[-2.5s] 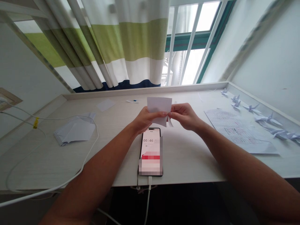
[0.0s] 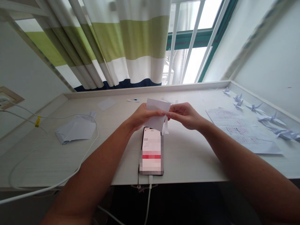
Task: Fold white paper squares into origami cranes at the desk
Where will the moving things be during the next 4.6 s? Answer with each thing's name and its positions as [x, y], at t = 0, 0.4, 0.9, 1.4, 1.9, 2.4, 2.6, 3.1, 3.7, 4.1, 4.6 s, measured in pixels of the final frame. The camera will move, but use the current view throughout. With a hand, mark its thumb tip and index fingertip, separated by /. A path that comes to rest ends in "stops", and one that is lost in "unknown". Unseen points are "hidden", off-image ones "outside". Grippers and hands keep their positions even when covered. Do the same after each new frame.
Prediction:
thin white paper strip: [166, 125] [166, 127] [166, 125] [164, 125] [166, 126] [171, 122] [167, 121] [167, 122] [168, 124] [165, 122] [172, 119]
right hand: [166, 117]/[167, 119] [166, 117]/[167, 120] [166, 116]/[167, 119] [168, 112]/[167, 117] [168, 115]/[169, 119] [168, 113]/[170, 118] [169, 111]/[170, 116] [167, 113]/[171, 117] [167, 113]/[168, 116] [168, 113]/[167, 115] [173, 105]/[173, 109]

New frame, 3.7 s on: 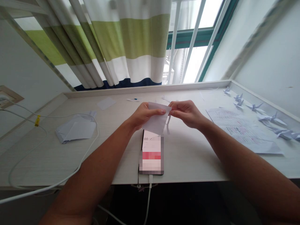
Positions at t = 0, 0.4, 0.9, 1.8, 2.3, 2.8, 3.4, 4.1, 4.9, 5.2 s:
white paper square: [156, 117] [156, 117] [153, 115] [168, 102] [162, 103] [163, 106] [166, 108] [171, 112] stops
thin white paper strip: [168, 123] [166, 121] [173, 119] [201, 103] stops
left hand: [168, 111]/[165, 111] [167, 112]/[165, 112] [164, 109]/[161, 109] [163, 101]/[163, 102] [159, 98]/[159, 103] [156, 103]/[161, 101] [159, 101]/[163, 102] [166, 107]/[164, 107] [165, 107]/[164, 109] [164, 105]/[165, 112]
right hand: [167, 113]/[169, 116] [168, 112]/[168, 114] [173, 105]/[174, 109] [173, 98]/[174, 102] [169, 103]/[169, 103] [172, 103]/[171, 103] [176, 104]/[173, 108] [167, 109]/[168, 109] stops

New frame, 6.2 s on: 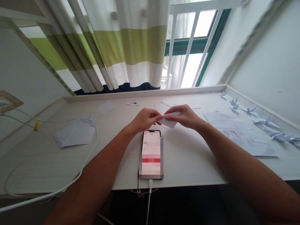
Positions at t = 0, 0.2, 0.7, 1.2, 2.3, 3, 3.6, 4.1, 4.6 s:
white paper square: [169, 120] [169, 122] [168, 122] [168, 121] [165, 117] [156, 115] [166, 109] [165, 105] [163, 108]
left hand: [165, 117]/[164, 121] [165, 118]/[164, 121] [164, 118]/[164, 122] [163, 117]/[162, 121] [164, 114]/[160, 116] [163, 114]/[164, 112] [165, 109]/[165, 113] [163, 106]/[163, 110] [162, 105]/[162, 110]
right hand: [164, 117]/[165, 116] [164, 117]/[164, 117] [164, 116]/[165, 117] [168, 112]/[171, 118] [174, 100]/[170, 105] [170, 106]/[169, 108] [167, 108]/[168, 113] [166, 110]/[166, 113] [168, 107]/[167, 114]

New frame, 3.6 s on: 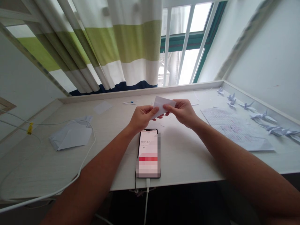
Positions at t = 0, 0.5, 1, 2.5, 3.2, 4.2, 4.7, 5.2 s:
white paper square: [162, 106] [161, 103] [159, 106] [158, 114] [159, 114] [156, 111] [157, 111] [161, 111]
left hand: [161, 106]/[162, 111] [159, 104]/[160, 108] [158, 103]/[158, 108] [155, 109]/[160, 107] [161, 109]/[160, 109] [157, 104]/[156, 104] [160, 107]/[159, 105] [162, 111]/[162, 106]
right hand: [163, 106]/[165, 110] [162, 108]/[163, 111] [163, 104]/[164, 111] [165, 105]/[167, 107] [162, 106]/[162, 110] [164, 109]/[161, 104] [164, 109]/[162, 104] [165, 102]/[164, 100]

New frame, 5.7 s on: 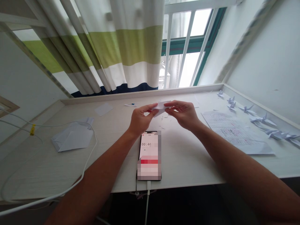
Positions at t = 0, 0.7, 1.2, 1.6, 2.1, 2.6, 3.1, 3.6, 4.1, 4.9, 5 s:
white paper square: [160, 108] [160, 108] [160, 108] [160, 109] [159, 112] [158, 113] [159, 116] [160, 115] [159, 116] [158, 118] [158, 118]
left hand: [159, 110]/[158, 103] [158, 111]/[158, 105] [157, 109]/[157, 105] [158, 109]/[159, 108] [162, 113]/[162, 110] [159, 111]/[159, 109] [161, 112]/[159, 112] [160, 111]/[159, 111] [162, 112]/[161, 110] [162, 113]/[161, 115] [162, 113]/[161, 115]
right hand: [164, 110]/[163, 105] [164, 109]/[164, 106] [164, 109]/[164, 104] [164, 109]/[163, 107] [162, 112]/[162, 112] [163, 110]/[162, 110] [163, 111]/[163, 112] [164, 109]/[165, 111] [163, 111]/[164, 113] stops

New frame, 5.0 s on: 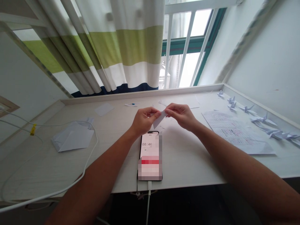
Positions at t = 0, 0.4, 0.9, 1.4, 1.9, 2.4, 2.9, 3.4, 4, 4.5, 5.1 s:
white paper square: [159, 118] [159, 119] [161, 118] [160, 117] [161, 115] [161, 110] [160, 113] [160, 110] [163, 120] [164, 120] [162, 122]
left hand: [163, 113]/[161, 115] [164, 113]/[163, 115] [163, 112]/[161, 114] [163, 111]/[161, 114] [160, 110]/[158, 113] [157, 108]/[156, 113] [159, 112]/[157, 104] [158, 108]/[153, 100] [163, 113]/[161, 109] [163, 114]/[161, 110] [162, 116]/[160, 116]
right hand: [164, 111]/[164, 113] [163, 112]/[164, 113] [164, 110]/[165, 113] [166, 108]/[165, 112] [167, 108]/[166, 112] [169, 104]/[166, 106] [167, 106]/[165, 107] [165, 111]/[165, 102] [162, 112]/[163, 114] [162, 113]/[162, 114] [161, 115]/[162, 115]

